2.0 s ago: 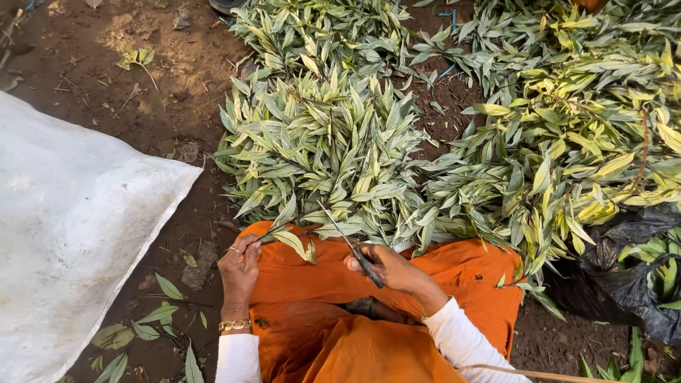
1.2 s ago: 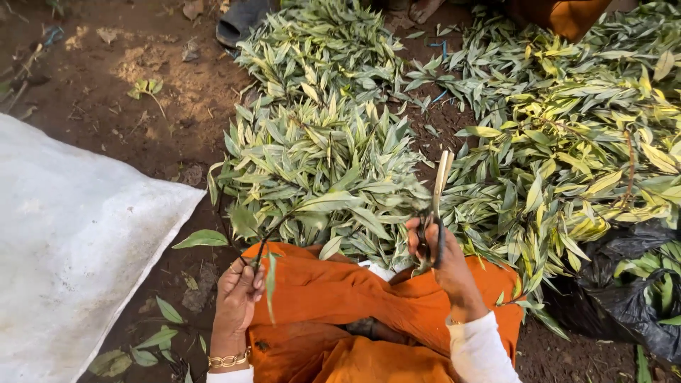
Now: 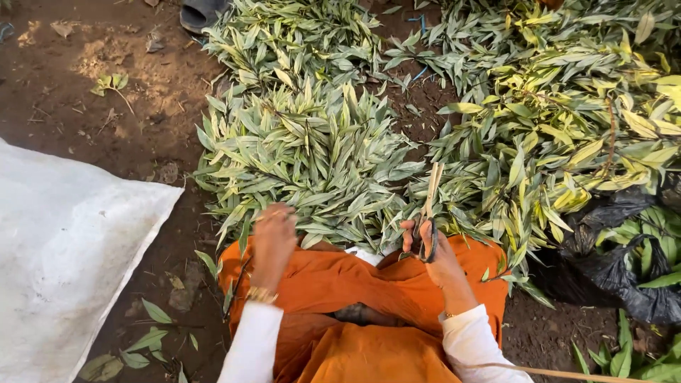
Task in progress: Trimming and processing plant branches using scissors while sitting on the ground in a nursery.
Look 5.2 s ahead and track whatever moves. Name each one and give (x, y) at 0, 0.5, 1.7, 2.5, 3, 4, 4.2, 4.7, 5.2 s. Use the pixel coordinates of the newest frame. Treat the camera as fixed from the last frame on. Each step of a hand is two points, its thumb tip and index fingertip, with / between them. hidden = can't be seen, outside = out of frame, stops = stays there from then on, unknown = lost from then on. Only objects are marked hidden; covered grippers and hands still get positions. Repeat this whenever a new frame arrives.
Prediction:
black-handled metal scissors: (428, 215) (424, 225) (373, 225) (376, 228) (371, 222) (363, 229) (361, 229) (390, 193) (364, 243)
forked dark-stemmed leafy branch: (296, 200) (327, 193) (304, 189) (301, 194) (300, 194) (297, 192) (299, 195) (301, 195) (293, 185)
left hand: (292, 220)/(294, 212) (274, 227)/(275, 219) (236, 245)/(233, 232) (237, 245)/(235, 231) (237, 247)/(237, 235) (249, 234)/(246, 228) (255, 235)/(255, 229) (263, 237)/(263, 231) (251, 227)/(253, 225)
right hand: (427, 220)/(403, 224) (417, 242)/(415, 251) (368, 246)/(363, 232) (370, 256)/(365, 233) (363, 245)/(360, 230) (357, 244)/(354, 245) (356, 241)/(357, 248) (389, 201)/(380, 215) (352, 263)/(354, 262)

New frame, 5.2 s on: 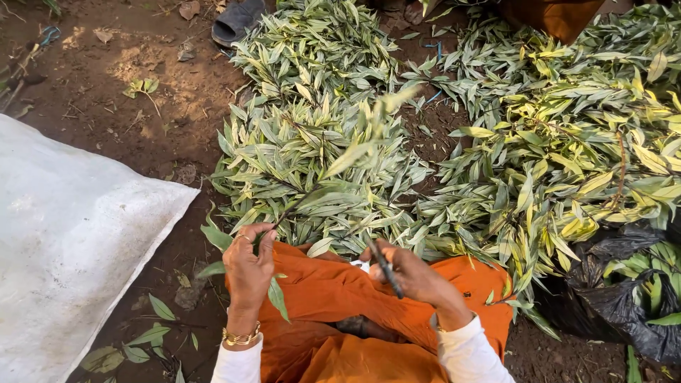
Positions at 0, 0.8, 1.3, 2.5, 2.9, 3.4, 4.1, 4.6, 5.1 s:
black-handled metal scissors: (378, 255) (370, 244) (384, 223) (380, 212) (372, 224) (383, 207) (353, 259) (351, 251) (351, 242)
forked dark-stemmed leafy branch: (314, 194) (318, 212) (313, 205) (286, 190) (309, 209) (314, 208) (312, 198) (314, 220) (286, 196)
left hand: (272, 231)/(274, 230) (287, 234)/(288, 221) (258, 245)/(272, 230) (265, 266)/(262, 259) (277, 270)/(276, 263) (285, 263)/(287, 254) (304, 235)/(300, 233) (311, 238)/(310, 235) (298, 227)/(299, 224)
right hand: (366, 273)/(366, 273) (358, 261)/(370, 274) (387, 230)/(371, 244) (368, 225)/(366, 222) (361, 235)/(360, 233) (375, 218)/(374, 222) (349, 277)/(359, 249) (349, 271)/(355, 256) (345, 256)/(355, 253)

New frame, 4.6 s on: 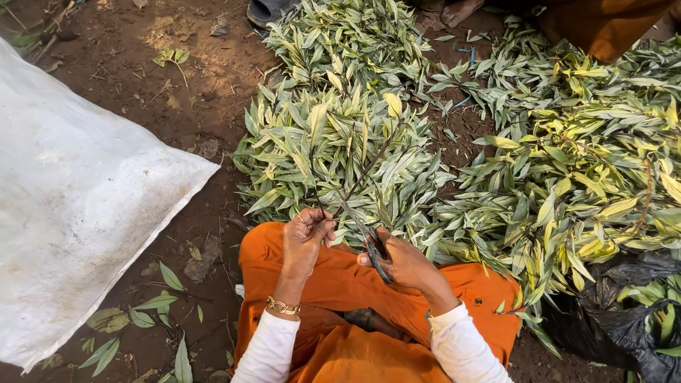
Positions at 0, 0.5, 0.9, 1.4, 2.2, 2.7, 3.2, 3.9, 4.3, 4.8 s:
black-handled metal scissors: (369, 239) (369, 231) (386, 227) (382, 252) (379, 269) (385, 265) (383, 262) (434, 274) (419, 270) (403, 268)
forked dark-stemmed leafy branch: (335, 204) (311, 177) (328, 183) (302, 196) (308, 191) (321, 187) (359, 178) (361, 202) (343, 192) (341, 197)
left hand: (331, 222)/(330, 219) (319, 210)/(321, 207) (312, 205)/(315, 202) (326, 208)/(323, 200) (335, 211)/(332, 208) (344, 207)/(343, 209) (347, 214)/(347, 206) (362, 215)/(358, 213) (373, 217)/(376, 214) (373, 220)/(377, 216)
right hand: (365, 258)/(371, 245) (362, 244)/(371, 242) (368, 246)/(373, 233) (368, 262)/(371, 251) (378, 290)/(366, 282) (375, 288)/(384, 275) (373, 289)/(387, 279) (419, 279)/(424, 271) (408, 286)/(406, 268) (393, 288)/(412, 267)

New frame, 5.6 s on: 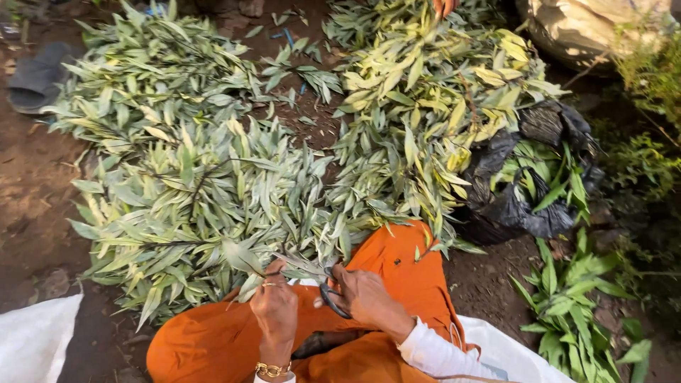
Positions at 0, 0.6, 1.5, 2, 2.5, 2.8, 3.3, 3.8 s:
black-handled metal scissors: (322, 281) (418, 194) (322, 278) (329, 259) (357, 258) (331, 295) (307, 278) (322, 273)
forked dark-stemmed leafy branch: (255, 264) (158, 236) hidden hidden hidden hidden hidden hidden
branch with broad pale green and yellow leaves: hidden hidden (335, 192) (271, 216) (240, 192) (225, 196) (241, 225) (254, 213)
left hand: (279, 287)/(281, 281) (213, 248)/(213, 244) (330, 257)/(333, 256) (267, 270)/(264, 265) (216, 306)/(210, 296) (211, 307)/(213, 303) (188, 342)/(183, 326) (202, 321)/(201, 313)
right hand: (324, 297)/(337, 284) (402, 194)/(409, 197) (334, 281)/(337, 271) (333, 278)/(327, 265) (345, 287)/(334, 257) (317, 335)/(307, 286) (308, 312)/(302, 287) (323, 303)/(313, 283)

